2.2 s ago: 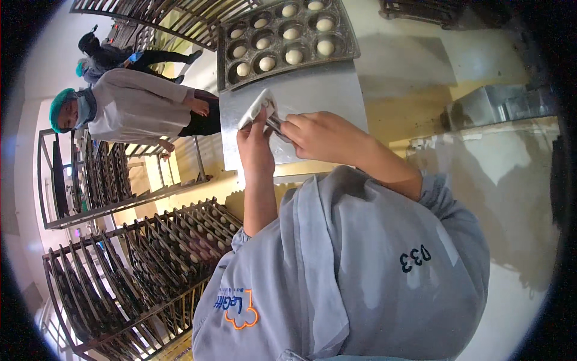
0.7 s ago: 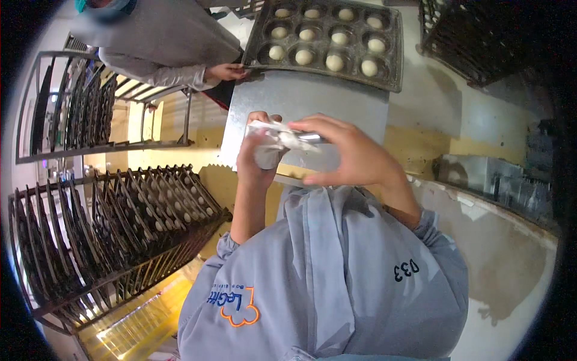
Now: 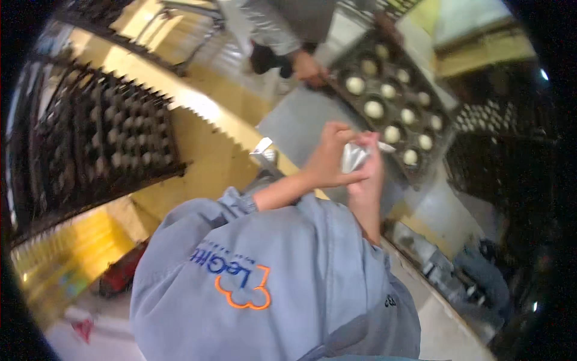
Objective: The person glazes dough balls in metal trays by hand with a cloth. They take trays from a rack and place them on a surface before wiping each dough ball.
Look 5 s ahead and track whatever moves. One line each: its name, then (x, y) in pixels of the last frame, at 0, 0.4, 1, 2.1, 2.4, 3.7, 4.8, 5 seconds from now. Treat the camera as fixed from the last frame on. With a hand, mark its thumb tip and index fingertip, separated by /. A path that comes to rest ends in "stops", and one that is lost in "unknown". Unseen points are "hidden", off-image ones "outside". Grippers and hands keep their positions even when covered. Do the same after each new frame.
white cloth-wrapped dough press: (355, 156) (366, 128) (356, 126) (331, 94) (360, 70) (394, 65) (412, 113) (418, 110)
left hand: (366, 173)/(359, 131) (365, 110)/(373, 120) (338, 133)/(360, 114) (302, 93)/(305, 83) (304, 91)/(303, 82) (303, 91)/(295, 87) (298, 90)/(292, 85) (297, 90)/(293, 86)
right hand: (381, 137)/(368, 137) (423, 121)/(398, 127) (398, 119)/(388, 130) (334, 93)/(333, 102) (363, 72)/(359, 82) (398, 61)/(396, 68) (420, 107)/(417, 113) (427, 106)/(423, 112)

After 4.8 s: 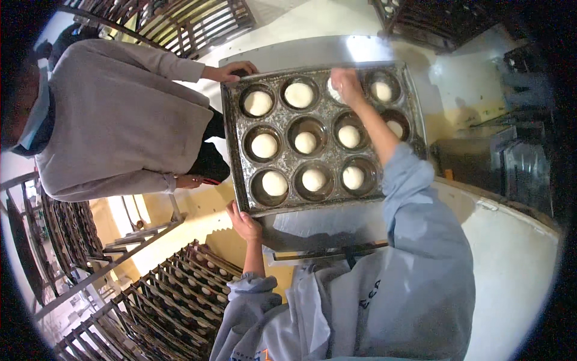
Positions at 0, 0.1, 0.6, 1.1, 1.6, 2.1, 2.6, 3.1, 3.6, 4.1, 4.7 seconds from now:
white cloth-wrapped dough press: (337, 88) (338, 81) (378, 79) (379, 79) (388, 125) (386, 119) (346, 127) (341, 128) (300, 139) (300, 137) (305, 182)
right hand: (336, 72)/(341, 80) (339, 64)/(344, 75) (382, 67)/(386, 77) (384, 62)/(385, 75) (398, 109)/(400, 124) (395, 98)/(400, 115) (345, 116)/(347, 125) (341, 106)/(349, 120) (293, 126)/(303, 133) (302, 112)/(313, 126) (308, 184)/(322, 185)

